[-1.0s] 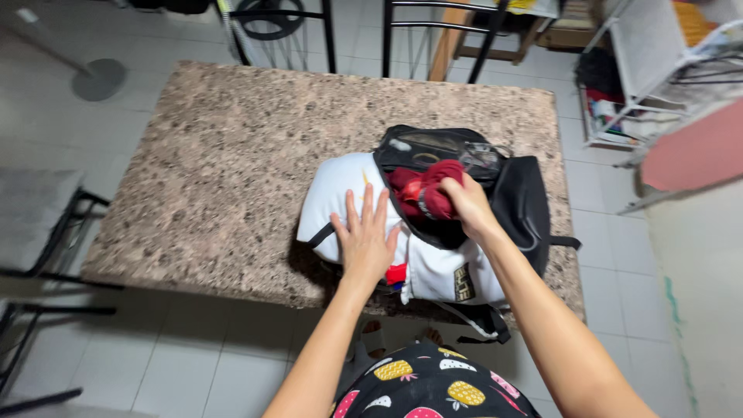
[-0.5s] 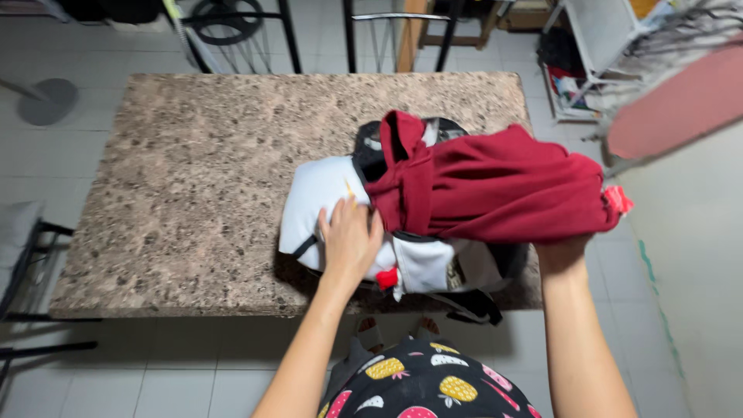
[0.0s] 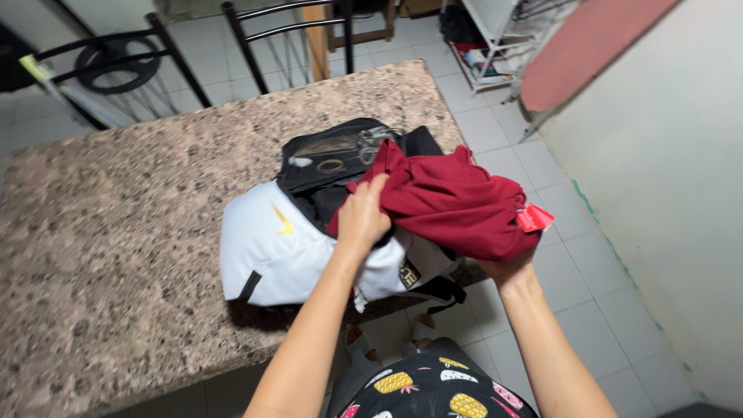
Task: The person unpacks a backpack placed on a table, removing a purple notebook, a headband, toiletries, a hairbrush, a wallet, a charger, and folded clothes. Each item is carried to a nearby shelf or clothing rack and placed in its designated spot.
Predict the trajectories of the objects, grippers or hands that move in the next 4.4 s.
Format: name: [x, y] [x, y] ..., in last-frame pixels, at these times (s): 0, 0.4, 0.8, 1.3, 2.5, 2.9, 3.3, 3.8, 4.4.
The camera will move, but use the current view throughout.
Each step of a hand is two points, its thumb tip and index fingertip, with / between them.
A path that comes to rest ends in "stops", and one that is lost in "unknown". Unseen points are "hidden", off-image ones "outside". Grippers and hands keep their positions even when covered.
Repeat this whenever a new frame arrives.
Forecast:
dark red garment: [447, 203] [554, 179] [735, 248] outside outside outside outside outside outside
left hand: [382, 210]/[385, 167] [474, 186]/[482, 135] [640, 262]/[643, 221] outside outside outside outside outside outside
right hand: [520, 199]/[491, 182] [648, 208]/[609, 179] outside outside outside outside outside outside outside

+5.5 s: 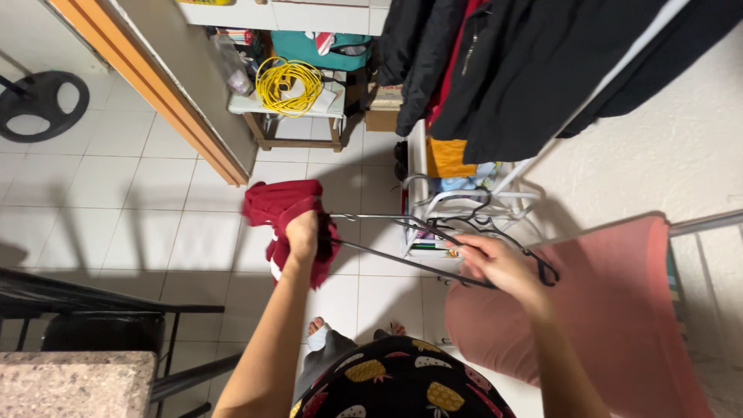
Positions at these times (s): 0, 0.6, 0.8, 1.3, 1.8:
dark red garment: [288, 215] [255, 192] [257, 180] [266, 149] [280, 130]
dark plastic clothes hanger: [424, 242] [324, 221] [306, 203] [311, 133] [307, 92]
left hand: [301, 199]/[310, 201] [263, 190]/[274, 196] [268, 213]/[247, 210] [252, 179]/[254, 183] [254, 81]/[253, 88]
right hand: [461, 252]/[448, 245] [294, 189]/[302, 200] [284, 150]/[286, 159] [295, 97]/[296, 99] [294, 91]/[302, 97]

